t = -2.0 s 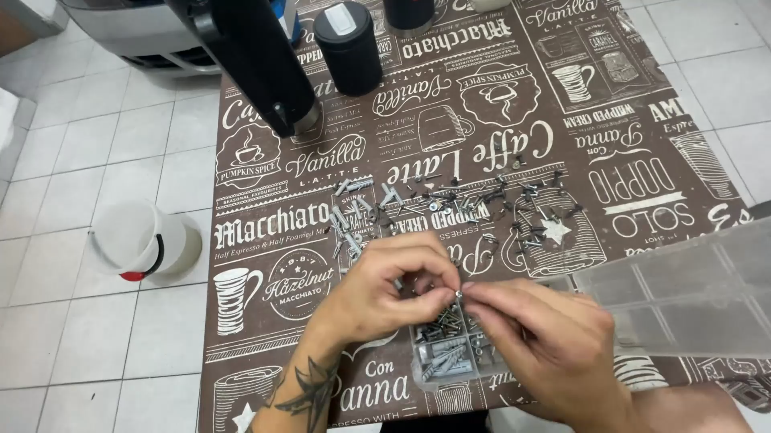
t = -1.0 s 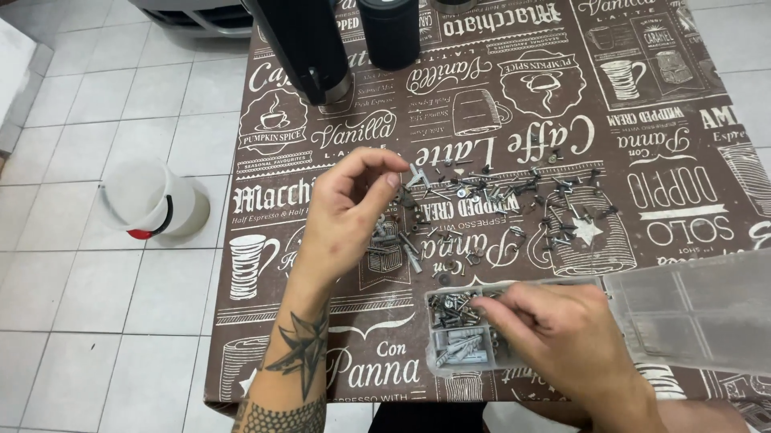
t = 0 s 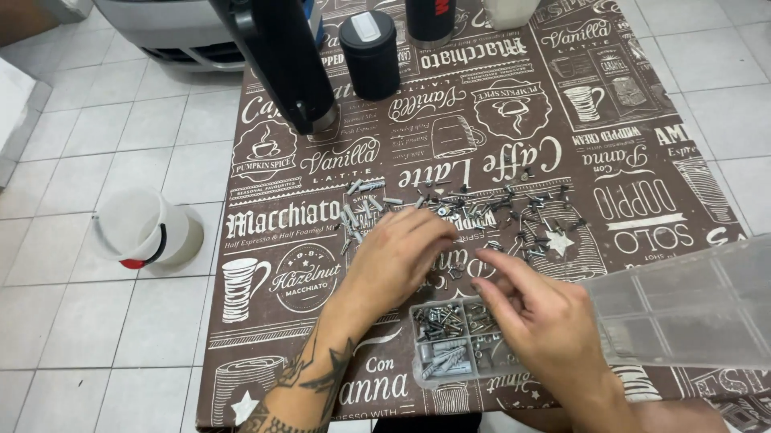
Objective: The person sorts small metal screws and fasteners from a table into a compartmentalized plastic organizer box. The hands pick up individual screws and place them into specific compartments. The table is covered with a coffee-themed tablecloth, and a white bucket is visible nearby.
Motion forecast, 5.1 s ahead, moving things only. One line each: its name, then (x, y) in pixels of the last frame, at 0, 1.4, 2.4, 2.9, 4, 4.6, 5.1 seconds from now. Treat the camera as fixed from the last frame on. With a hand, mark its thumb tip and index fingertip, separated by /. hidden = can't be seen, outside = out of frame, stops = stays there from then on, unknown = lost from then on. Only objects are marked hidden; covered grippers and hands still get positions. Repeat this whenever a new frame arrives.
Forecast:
small metal screw: (459, 243) (446, 312) hidden hidden hidden hidden hidden
dark gray screw: hidden hidden hidden (467, 258) (595, 304) (554, 310) (541, 307)
left hand: (450, 247)/(457, 236) (374, 191)/(375, 190) (379, 210)/(382, 205) (460, 261)/(461, 249) (457, 259)/(463, 252) (425, 226)/(427, 221) (400, 202)/(402, 197)
right hand: (478, 291)/(478, 251) (454, 322)/(450, 302) (462, 313)/(455, 279) (476, 291)/(480, 262) (605, 317)/(604, 296) (561, 312)/(559, 313) (554, 321)/(550, 294)

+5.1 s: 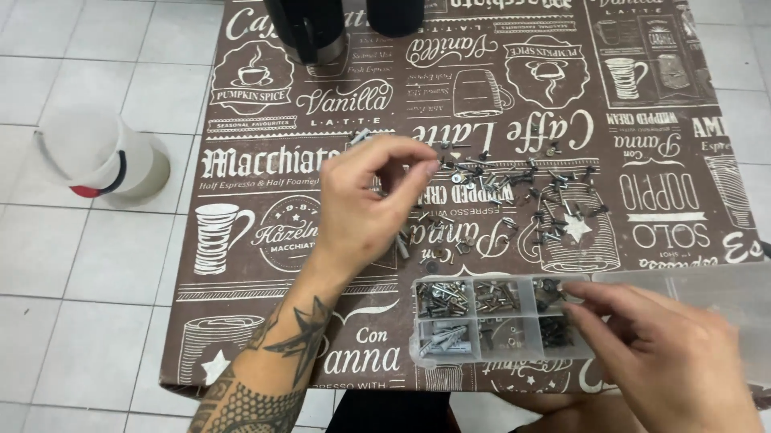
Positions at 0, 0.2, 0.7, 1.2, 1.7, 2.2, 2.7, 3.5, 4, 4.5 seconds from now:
silver screw: hidden hidden hidden (442, 193) (506, 262) (509, 273) (492, 273) hidden hidden hidden
long silver screw: hidden hidden hidden hidden hidden hidden hidden hidden (431, 221) (499, 252)
left hand: (432, 165)/(435, 159) (365, 123)/(367, 120) (377, 188)/(424, 169) (438, 202)/(448, 187) (501, 269)/(525, 249) (507, 284)/(521, 260) (484, 286)/(483, 271) (406, 178)/(410, 171) (426, 220)/(420, 226) (490, 262)/(500, 255)
right hand: (574, 314)/(572, 285) (574, 313)/(570, 280) (543, 317)/(569, 346) (526, 290)/(538, 291) (507, 270)/(513, 248) (512, 278)/(515, 259) (510, 269)/(515, 245) (543, 267)/(564, 218) (518, 280)/(530, 255) (503, 266)/(504, 244)

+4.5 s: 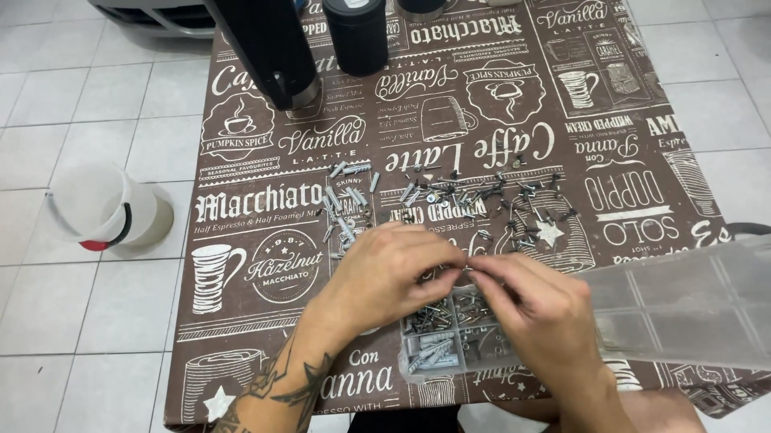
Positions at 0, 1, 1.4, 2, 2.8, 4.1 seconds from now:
long silver screw: (467, 266) (449, 288) (429, 310) (432, 311) hidden hidden
left hand: (460, 276)/(469, 268) (445, 261)/(449, 265) (403, 223)/(409, 217) (405, 233)/(397, 240) (450, 261)/(465, 263) (425, 239)/(438, 232)
right hand: (474, 278)/(471, 257) (455, 308)/(452, 293) (439, 324)/(443, 306) (456, 311)/(455, 293) (482, 286)/(480, 266) (483, 292)/(485, 275)

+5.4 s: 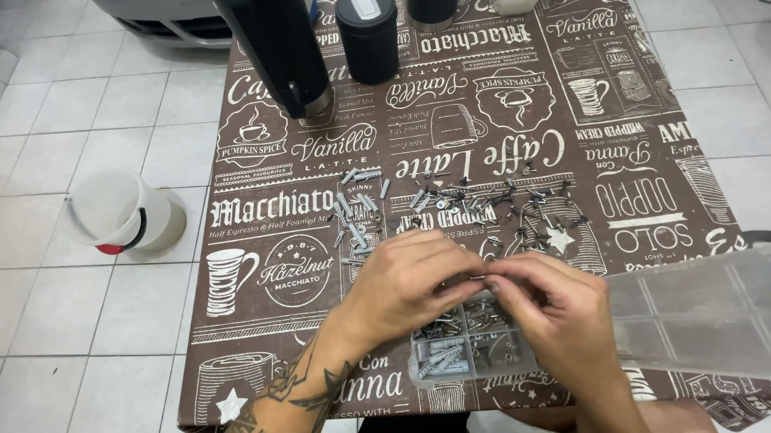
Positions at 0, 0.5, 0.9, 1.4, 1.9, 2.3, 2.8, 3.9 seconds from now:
silver round-head screw: (478, 278) (492, 304) (496, 305) (440, 313) hidden hidden hidden hidden
silver screw: hidden hidden hidden hidden hidden hidden (394, 251) (496, 291)
left hand: (482, 286)/(484, 272) (507, 318)/(500, 292) (502, 327)/(498, 291) (360, 183)/(362, 188) (380, 246)/(387, 244) (378, 248)/(387, 248) (384, 254)/(389, 256) (488, 312)/(488, 297)
right hand: (488, 284)/(485, 268) (505, 301)/(495, 295) (505, 303)/(499, 291) (447, 318)/(449, 308) (457, 318)/(451, 279) (483, 320)/(522, 350) (491, 299)/(496, 289) (503, 292)/(494, 281)

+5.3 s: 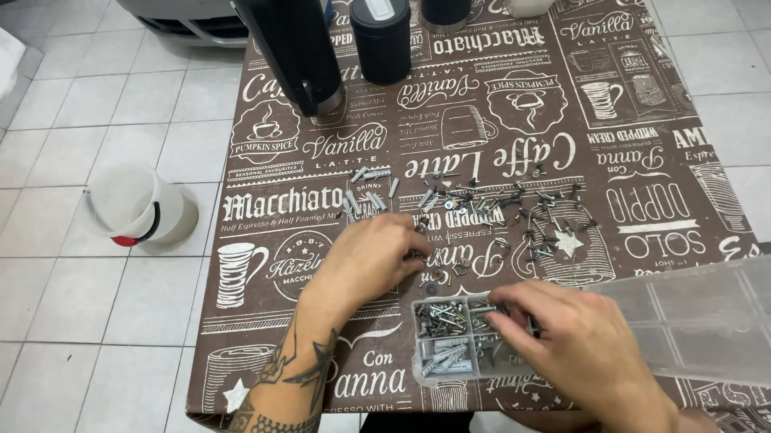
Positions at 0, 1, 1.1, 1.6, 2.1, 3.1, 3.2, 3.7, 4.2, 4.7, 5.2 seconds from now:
small metal screw: (425, 261) (494, 299) (495, 300) (496, 301) (451, 318) hidden hidden hidden hidden hidden hidden
short silver screw: hidden hidden hidden hidden hidden hidden hidden (488, 286) (496, 302) (452, 314) (439, 317)
left hand: (424, 267)/(429, 253) (489, 305)/(496, 293) (490, 305)/(496, 293) (491, 312)/(496, 298) (447, 319)/(438, 316) (431, 268)/(435, 254) (437, 262)/(441, 251) (485, 279)/(493, 278) (491, 300)/(499, 289) (435, 235)/(438, 231) (446, 252)/(458, 241)
right hand: (491, 324)/(490, 300) (496, 297)/(490, 279) (495, 297)/(489, 280) (494, 300)/(490, 282) (498, 291)/(490, 275) (507, 292)/(486, 267) (505, 290)/(486, 266) (492, 292)/(490, 271) (496, 302)/(493, 296) (457, 320)/(460, 314) (458, 338)/(445, 326)

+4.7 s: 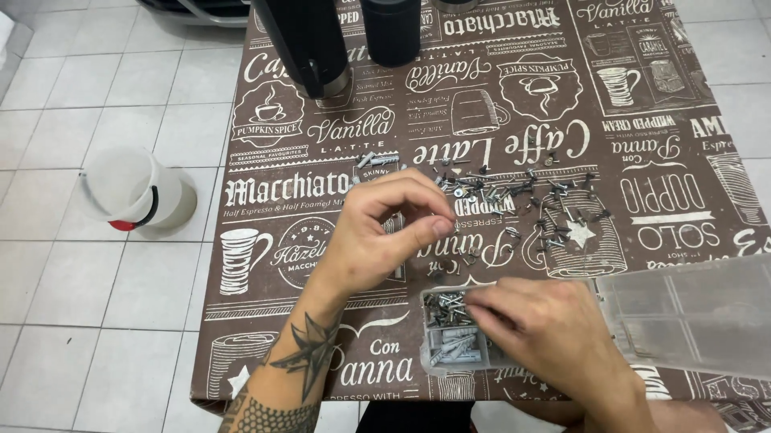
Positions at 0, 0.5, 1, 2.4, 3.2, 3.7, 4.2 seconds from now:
small metal fastener: hidden hidden (438, 266) (506, 288) hidden hidden hidden
left hand: (451, 223)/(454, 220) (458, 242)/(471, 230) (448, 291)/(442, 276) (502, 296)/(506, 282) (429, 218)/(431, 220) (432, 230)/(438, 226) (433, 231)/(432, 237)
right hand: (468, 311)/(471, 305) (468, 329)/(454, 317) (492, 309)/(483, 277) (500, 284)/(499, 264) (537, 274)/(546, 237) (542, 269)/(559, 224) (520, 275)/(537, 228)

